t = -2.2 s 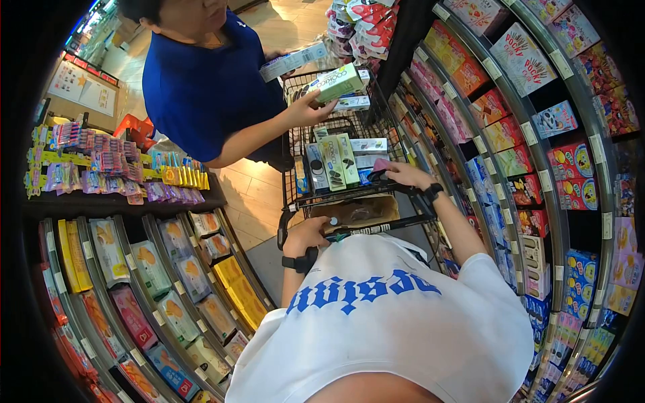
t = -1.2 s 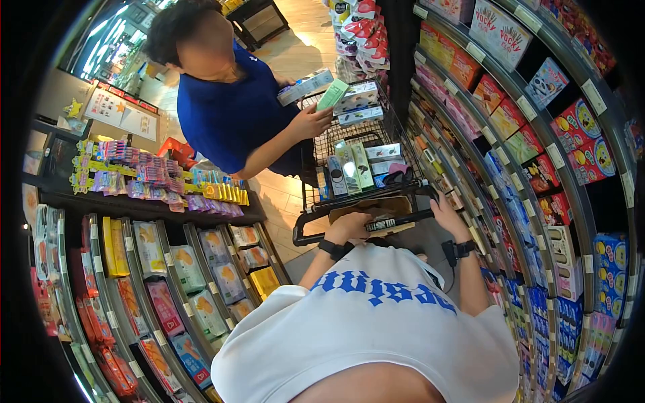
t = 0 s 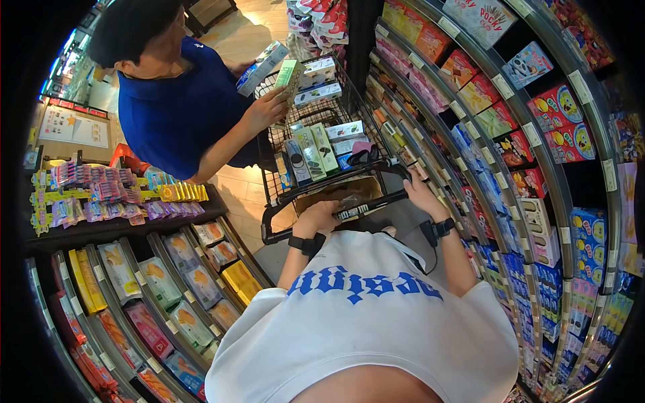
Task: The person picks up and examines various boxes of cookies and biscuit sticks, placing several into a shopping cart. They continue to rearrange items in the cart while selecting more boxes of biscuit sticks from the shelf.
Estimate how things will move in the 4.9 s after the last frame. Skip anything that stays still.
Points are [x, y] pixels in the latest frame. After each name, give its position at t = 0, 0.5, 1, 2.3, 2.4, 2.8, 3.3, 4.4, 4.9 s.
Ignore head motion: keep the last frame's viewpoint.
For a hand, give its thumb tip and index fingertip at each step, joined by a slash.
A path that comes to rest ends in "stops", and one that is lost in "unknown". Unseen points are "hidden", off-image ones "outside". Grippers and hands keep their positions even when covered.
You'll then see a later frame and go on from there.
black wire shopping cart: [321, 143] [320, 144] [326, 147] [325, 145] [326, 145] [330, 145] [345, 150] [317, 143] [314, 136]
left hand: [338, 221]/[339, 205] [340, 223]/[339, 205] [355, 222]/[345, 212] [357, 216]/[353, 208] [358, 217]/[353, 208] [362, 217]/[352, 209] [381, 218]/[371, 197] [345, 216]/[335, 203] [345, 219]/[329, 200]
right hand: [404, 180]/[408, 168] [404, 180]/[407, 168] [414, 201]/[416, 178] [413, 203]/[417, 180] [414, 204]/[418, 182] [416, 206]/[419, 184] [440, 222]/[437, 211] [398, 177]/[396, 170] [371, 134]/[370, 134]

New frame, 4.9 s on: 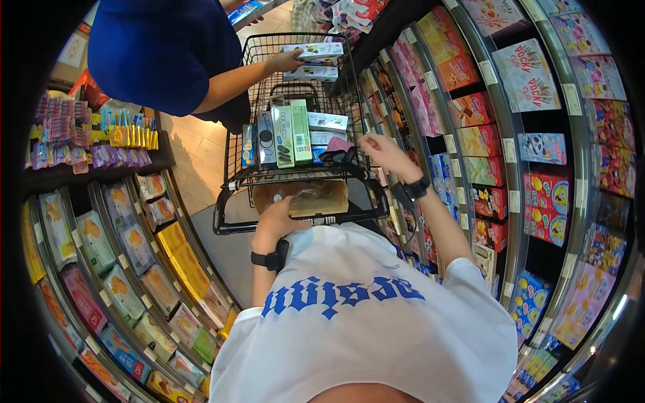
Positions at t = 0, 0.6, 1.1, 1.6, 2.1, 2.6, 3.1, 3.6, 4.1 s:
blue and white Oreo Thins box: [321, 154] [321, 154] [320, 155] [321, 154] [319, 155] [322, 156] [322, 152] [333, 175] [301, 189]
pink and black strapped pouch: [340, 150] hidden hidden hidden hidden hidden hidden [375, 170] [357, 163]
left hand: [310, 228]/[295, 200] [309, 224]/[292, 202] [307, 223]/[291, 202] [308, 224]/[293, 204] [308, 226]/[293, 205] [307, 226]/[293, 206] [306, 225]/[293, 205] [293, 197]/[271, 176] [291, 209]/[272, 173]
right hand: [363, 145]/[361, 142] [327, 158]/[321, 148] [335, 157]/[329, 148] [340, 157]/[335, 151] [338, 163]/[340, 154] [343, 166]/[331, 146] [336, 154]/[346, 146] [361, 181]/[350, 167] [355, 140]/[354, 141]

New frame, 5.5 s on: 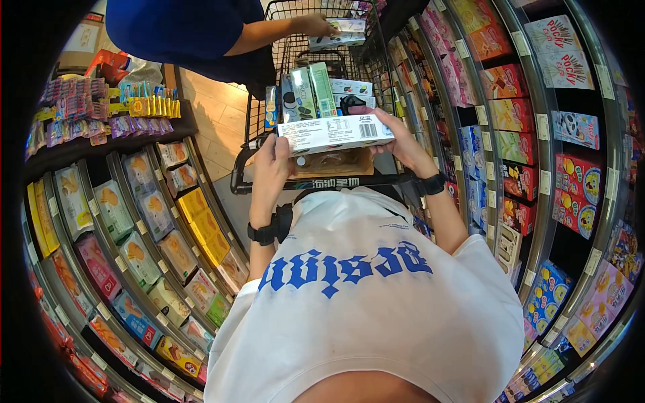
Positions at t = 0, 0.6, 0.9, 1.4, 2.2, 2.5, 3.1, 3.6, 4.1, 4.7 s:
blue and white Oreo Thins box: [335, 134] [340, 133] [341, 134] [355, 123] [350, 127] [345, 121] [348, 129] [332, 145] [366, 113] [371, 99]
left hand: [282, 135]/[292, 143] [275, 134]/[295, 144] [279, 135]/[298, 141] [312, 149]/[300, 120] [318, 155]/[297, 110] [316, 146]/[287, 108] [316, 137]/[288, 106] [283, 122]/[287, 121] [300, 146]/[287, 138] [301, 162]/[291, 155]
right hand: [379, 110]/[360, 118] [399, 106]/[377, 115] [402, 106]/[381, 115] [412, 109]/[400, 96] [399, 124]/[389, 99] [390, 117]/[387, 95] [388, 123]/[388, 107] [372, 168]/[363, 151] [387, 126]/[384, 129] [380, 107]/[384, 112]

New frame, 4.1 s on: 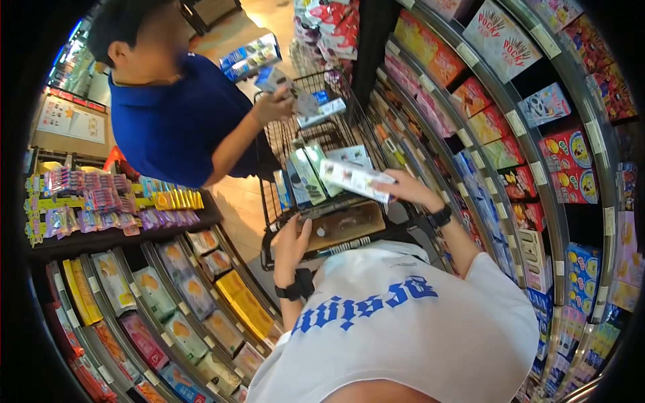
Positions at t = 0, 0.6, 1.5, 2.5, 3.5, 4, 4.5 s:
blue and white Oreo Thins box: [357, 179] [360, 163] [344, 166] [354, 173] [333, 212] [334, 213] [351, 189]
left hand: [309, 222]/[299, 217] [315, 234]/[306, 230] [319, 241]/[311, 235] [315, 225]/[305, 213] [331, 222]/[300, 199] [306, 201]/[295, 208] [361, 201]/[341, 176]
right hand: [376, 185]/[377, 187] [368, 170]/[375, 171] [344, 187]/[350, 177] [377, 163]/[372, 164] [352, 199]/[349, 201] [362, 220]/[351, 199] [372, 207]/[357, 184]

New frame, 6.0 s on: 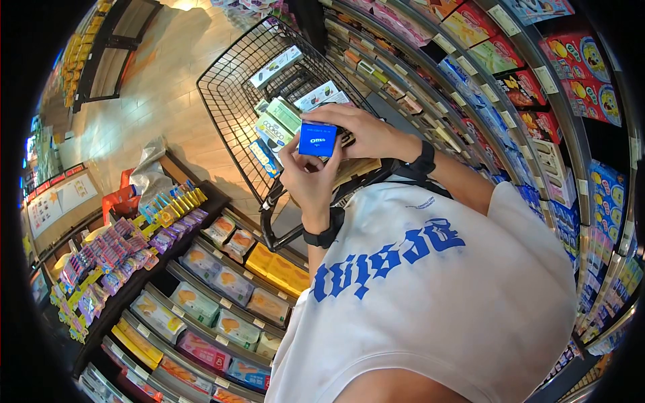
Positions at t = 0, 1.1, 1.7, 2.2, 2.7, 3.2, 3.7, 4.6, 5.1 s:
blue and white Oreo Thins box: [319, 138] [327, 118] [320, 128] [311, 131] [293, 144] [292, 145] [286, 150] [292, 167] [291, 157]
left hand: [339, 143]/[302, 139] [328, 154]/[277, 130] [305, 160]/[304, 145] [333, 165]/[317, 141] [312, 157]/[296, 147] [312, 157]/[292, 143] [297, 156]/[279, 147] [313, 172]/[290, 151] [298, 158]/[283, 153]
right hand: [333, 151]/[307, 119] [346, 104]/[351, 56] [332, 109]/[328, 81] [326, 127]/[321, 92] [325, 144]/[305, 127] [325, 143]/[306, 126] [329, 147]/[310, 129] [358, 131]/[312, 90] [330, 128]/[318, 112]

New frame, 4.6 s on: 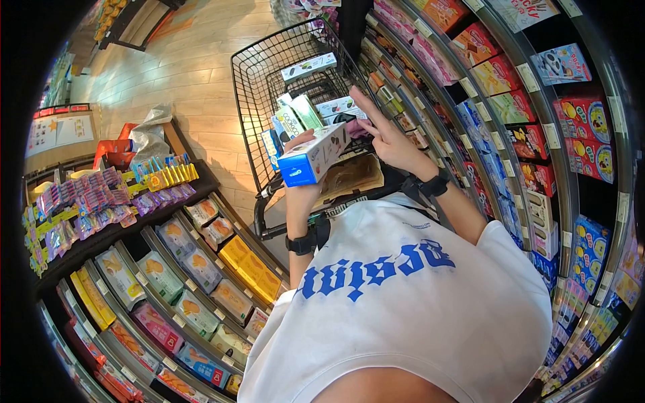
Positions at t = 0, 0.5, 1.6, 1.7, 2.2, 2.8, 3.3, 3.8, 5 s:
blue and white Oreo Thins box: [315, 154] [315, 146] [317, 155] [316, 157] [307, 153] [335, 118] stops
pink and black strapped pouch: [350, 125] [350, 125] [350, 125] [350, 125] hidden hidden [364, 132] [351, 124] [355, 117]
left hand: [331, 167]/[317, 140] [320, 149]/[306, 142] [318, 147]/[307, 145] [317, 147]/[308, 145] [309, 146]/[307, 146] [284, 176]/[286, 175] [277, 191]/[278, 190] [273, 191]/[273, 192] [295, 169]/[291, 172]
right hand: [381, 141]/[354, 91] [358, 130]/[349, 114] [363, 152]/[344, 104] [363, 147]/[346, 98] [340, 172]/[323, 131] [338, 112]/[341, 112] [341, 134]/[335, 130] [350, 135]/[358, 139] [370, 129]/[369, 128]

